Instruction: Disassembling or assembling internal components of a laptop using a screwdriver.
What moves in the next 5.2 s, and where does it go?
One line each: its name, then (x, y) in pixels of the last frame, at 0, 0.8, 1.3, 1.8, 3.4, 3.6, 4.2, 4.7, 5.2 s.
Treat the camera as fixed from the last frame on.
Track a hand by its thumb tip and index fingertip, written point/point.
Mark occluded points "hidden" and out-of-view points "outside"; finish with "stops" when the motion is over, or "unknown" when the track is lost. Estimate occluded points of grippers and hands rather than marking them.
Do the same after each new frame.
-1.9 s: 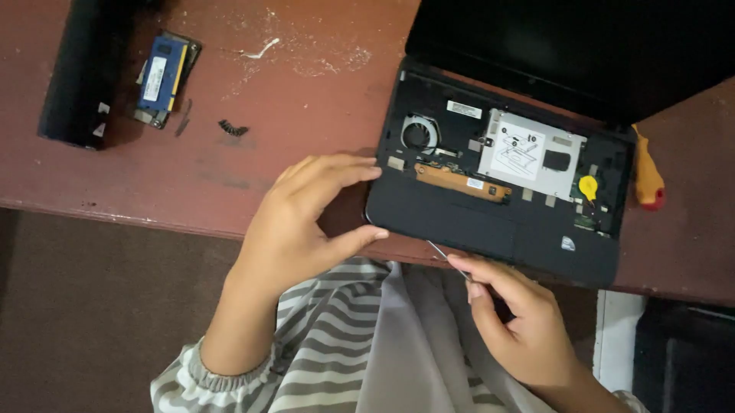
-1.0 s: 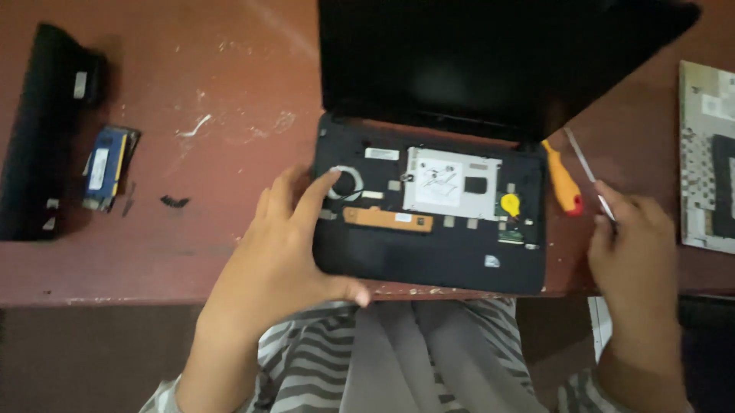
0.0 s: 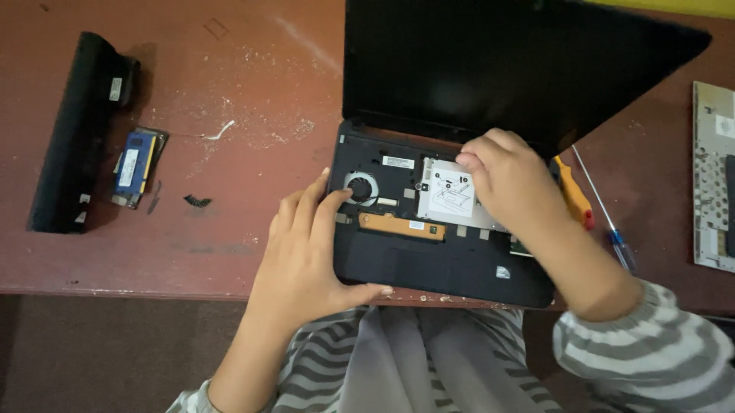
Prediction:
black laptop palmrest cover: (442, 244) (436, 224) (434, 225) (439, 224) (467, 227) (498, 245) (684, 251) outside (705, 217)
left hand: (391, 290)/(346, 194) (508, 323)/(495, 207) (504, 317)/(494, 204) (511, 313)/(495, 212) (481, 325)/(492, 238) (489, 338)/(522, 254) (468, 310)/(479, 221) (410, 290)/(390, 189) (432, 282)/(401, 185)
right hand: (467, 157)/(466, 156) (500, 161)/(492, 156) (502, 159)/(493, 163) (529, 158)/(508, 157) (595, 201)/(642, 156) (628, 273)/(645, 222) unknown

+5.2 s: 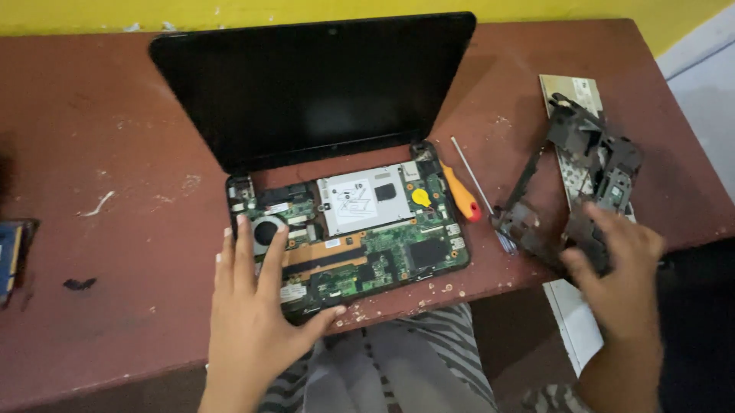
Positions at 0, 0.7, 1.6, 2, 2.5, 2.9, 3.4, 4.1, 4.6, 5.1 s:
orange screwdriver with red cap: (459, 192) (459, 192) (459, 192) (459, 192) (469, 181) (553, 198) (445, 203) (445, 200) (447, 201) (447, 219)
black laptop palmrest cover: (571, 189) (570, 188) (334, 231) (345, 232) stops
left hand: (339, 309)/(282, 223) (337, 309)/(284, 231) (278, 342)/(215, 244) (289, 330)/(243, 244) (294, 313)/(250, 232) (302, 316)/(249, 227) (300, 294)/(271, 225) stops
right hand: (562, 257)/(587, 212) (610, 251)/(562, 207) (305, 316)/(279, 253) (467, 241)/(478, 192) (488, 208)/(483, 191) (590, 207)/(584, 176) (455, 211)/(474, 170) (457, 204)/(472, 169) (463, 206)/(479, 170) (441, 233)/(468, 190)

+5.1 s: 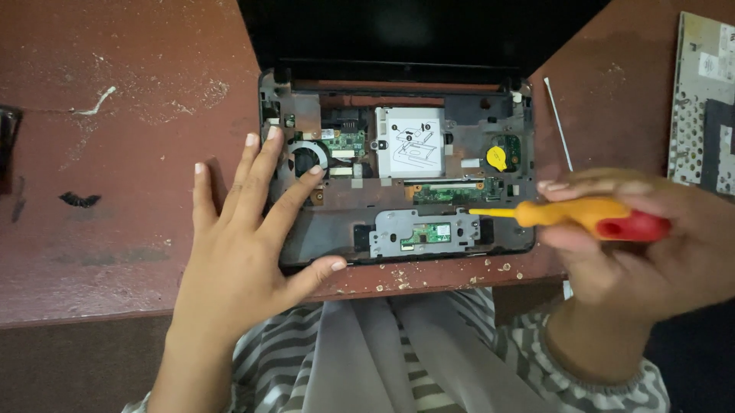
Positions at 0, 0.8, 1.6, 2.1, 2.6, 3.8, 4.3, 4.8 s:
orange screwdriver with red cap: (572, 215) (559, 207) (571, 200) (563, 198) (559, 184) (575, 192) (566, 194) (573, 203)
right hand: (552, 228)/(630, 185) (576, 212)/(571, 173) (623, 193)/(607, 166) (608, 195)/(614, 164) (590, 172)/(615, 149) (617, 199)/(639, 166) (615, 209)/(640, 186) (609, 210)/(641, 189)

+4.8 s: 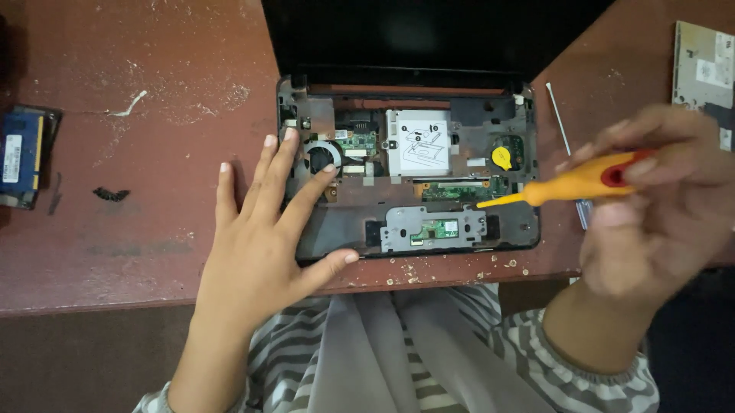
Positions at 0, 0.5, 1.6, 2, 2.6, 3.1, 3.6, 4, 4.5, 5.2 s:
orange screwdriver with red cap: (574, 184) (653, 184) (522, 249) (441, 311) (473, 289) (563, 254) (575, 252) (578, 249) (581, 239) (616, 225)
tiny black screw: (475, 205) (490, 208) (391, 292) (331, 342) hidden hidden hidden hidden hidden hidden
left hand: (359, 254)/(331, 171) (358, 256)/(331, 169) (356, 310)/(329, 248) (308, 375)/(338, 348) (167, 274)/(170, 274) (116, 226)/(125, 226) (91, 182)/(97, 194) (72, 186)/(77, 194) (64, 201)/(52, 186) (60, 200)/(54, 183)
right hand: (608, 191)/(637, 171) (703, 194)/outside (485, 248)/(479, 241) (396, 307)/(400, 307) (421, 281)/(420, 262) (522, 226)/(523, 217) (540, 220)/(541, 215) (541, 218)/(543, 210) (547, 206)/(546, 194) (585, 203)/(575, 192)

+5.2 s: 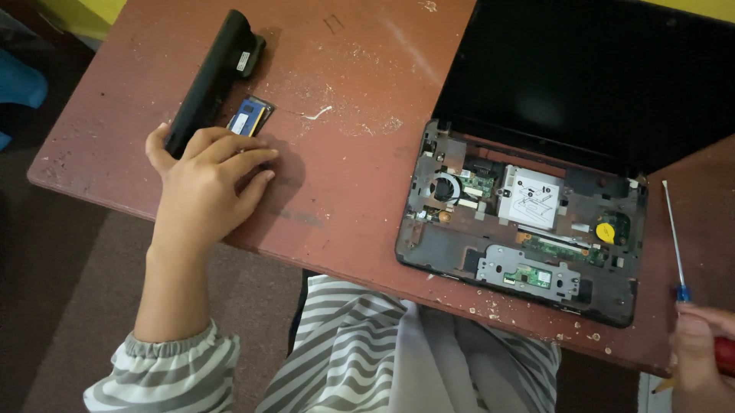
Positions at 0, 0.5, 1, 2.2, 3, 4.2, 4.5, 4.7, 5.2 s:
orange screwdriver with red cap: (719, 358) (725, 359) outside (633, 231) (604, 230) (601, 245) (612, 241) (601, 240) (595, 241)
tiny black screw: hidden hidden hidden (527, 238) (523, 240) (525, 259) (526, 249) (524, 244) (519, 243)
left hand: (267, 167)/(269, 155) (260, 167)/(262, 154) (345, 198)/(332, 168) (468, 267)/(466, 231) (469, 269)/(465, 233) (460, 280)/(462, 243) (465, 276)/(463, 239) (466, 272)/(463, 237) (468, 267)/(462, 234)
right hand: (683, 321)/(671, 306) (676, 308)/(666, 349) outside (635, 228)/(693, 218) (582, 237)/(639, 203) (628, 227)/(623, 216) (659, 238)/(640, 221) (633, 238)/(633, 227) (629, 254)/(635, 233)

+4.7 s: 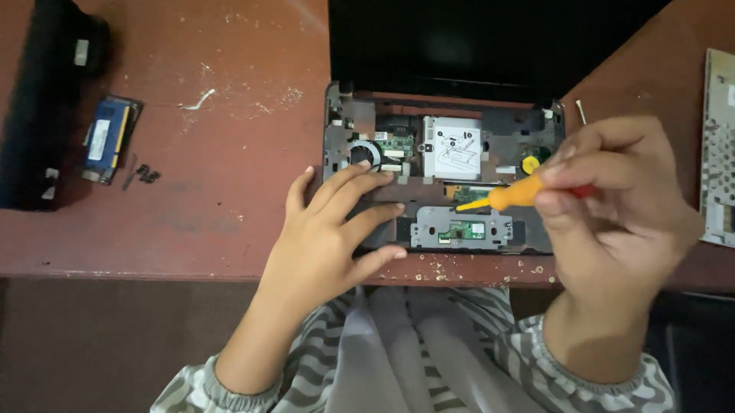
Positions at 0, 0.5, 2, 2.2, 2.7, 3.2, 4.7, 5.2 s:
orange screwdriver with red cap: (523, 193) (520, 193) (535, 178) (531, 184) (527, 184) (534, 176) (619, 177) (578, 194)
tiny black screw: (455, 209) (452, 207) (456, 203) (455, 204) (454, 204) (455, 204) (479, 204) (431, 234)
left hand: (405, 250)/(395, 214) (405, 245)/(393, 210) (408, 246)/(393, 209) (408, 246)/(394, 208) (409, 247)/(394, 208) (409, 247)/(395, 209) (412, 249)/(398, 207) (415, 237)/(405, 230)
right hand: (552, 185)/(551, 173) (553, 201)/(556, 176) (576, 178)/(587, 157) (562, 192)/(573, 172) (554, 184)/(577, 174) (565, 177)/(588, 157) (720, 190)/(734, 138) (638, 184)/(654, 149)

